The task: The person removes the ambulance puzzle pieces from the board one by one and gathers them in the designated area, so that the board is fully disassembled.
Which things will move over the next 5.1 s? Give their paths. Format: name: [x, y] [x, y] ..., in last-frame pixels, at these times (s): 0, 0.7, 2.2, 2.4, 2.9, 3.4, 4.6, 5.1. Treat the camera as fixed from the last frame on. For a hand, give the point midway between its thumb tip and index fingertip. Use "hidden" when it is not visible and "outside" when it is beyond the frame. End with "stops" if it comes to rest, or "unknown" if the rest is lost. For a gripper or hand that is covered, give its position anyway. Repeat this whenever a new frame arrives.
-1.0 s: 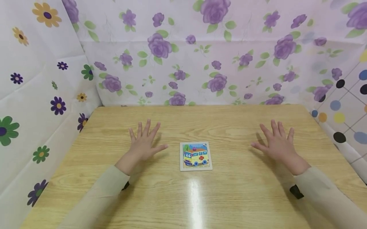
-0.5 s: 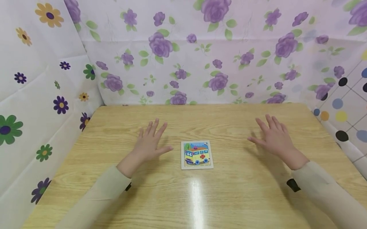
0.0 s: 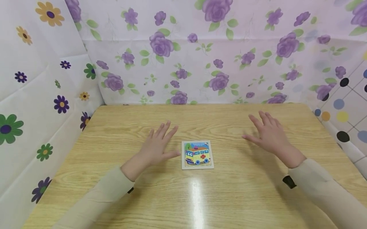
right hand: [242, 126] [227, 125] [202, 131] [198, 132] [191, 138] [186, 144] stops

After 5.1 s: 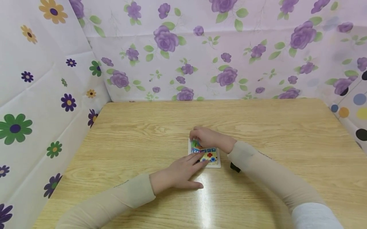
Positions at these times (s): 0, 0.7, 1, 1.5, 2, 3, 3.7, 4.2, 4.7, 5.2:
green tree puzzle piece: [196, 144] [195, 144] [196, 143] [195, 141] [195, 142] [203, 140] [216, 136] [231, 136] [239, 140] [243, 141]
right hand: [192, 139] [193, 140] [194, 140] [193, 140] [193, 139] [203, 136] [215, 131] [229, 131] [237, 136] [239, 136]

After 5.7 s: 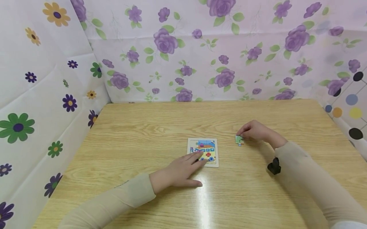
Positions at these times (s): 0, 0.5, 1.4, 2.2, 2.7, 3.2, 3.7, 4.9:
right hand: [236, 134] [234, 131] [214, 130] [201, 135] [199, 138] stops

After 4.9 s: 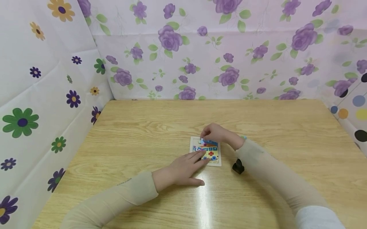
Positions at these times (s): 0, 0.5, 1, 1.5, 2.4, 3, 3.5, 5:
blue puzzle piece with red siren: [205, 142] [205, 141] [206, 142] [207, 140] [230, 136] [250, 137] [256, 139] [259, 141]
right hand: [200, 138] [201, 137] [204, 137] [205, 135] [228, 131] [246, 131] [252, 133] [251, 134]

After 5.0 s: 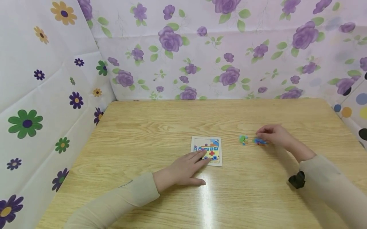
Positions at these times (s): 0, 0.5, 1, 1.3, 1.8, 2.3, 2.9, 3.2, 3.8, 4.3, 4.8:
right hand: [252, 133] [242, 137] [234, 137] [229, 137] [220, 138] [215, 140] [213, 141] stops

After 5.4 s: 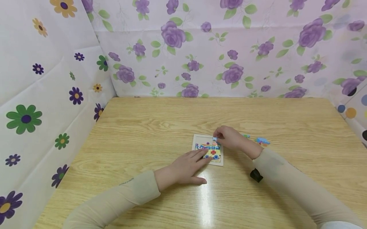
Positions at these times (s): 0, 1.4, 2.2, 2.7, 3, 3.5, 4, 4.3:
blue and orange corner puzzle piece: [216, 141] [217, 138] [230, 137] [242, 138] [249, 138] [264, 138] [275, 140] [280, 142]
right hand: [212, 138] [215, 134] [227, 134] [238, 133] [246, 132] [260, 133] [271, 135] [275, 137]

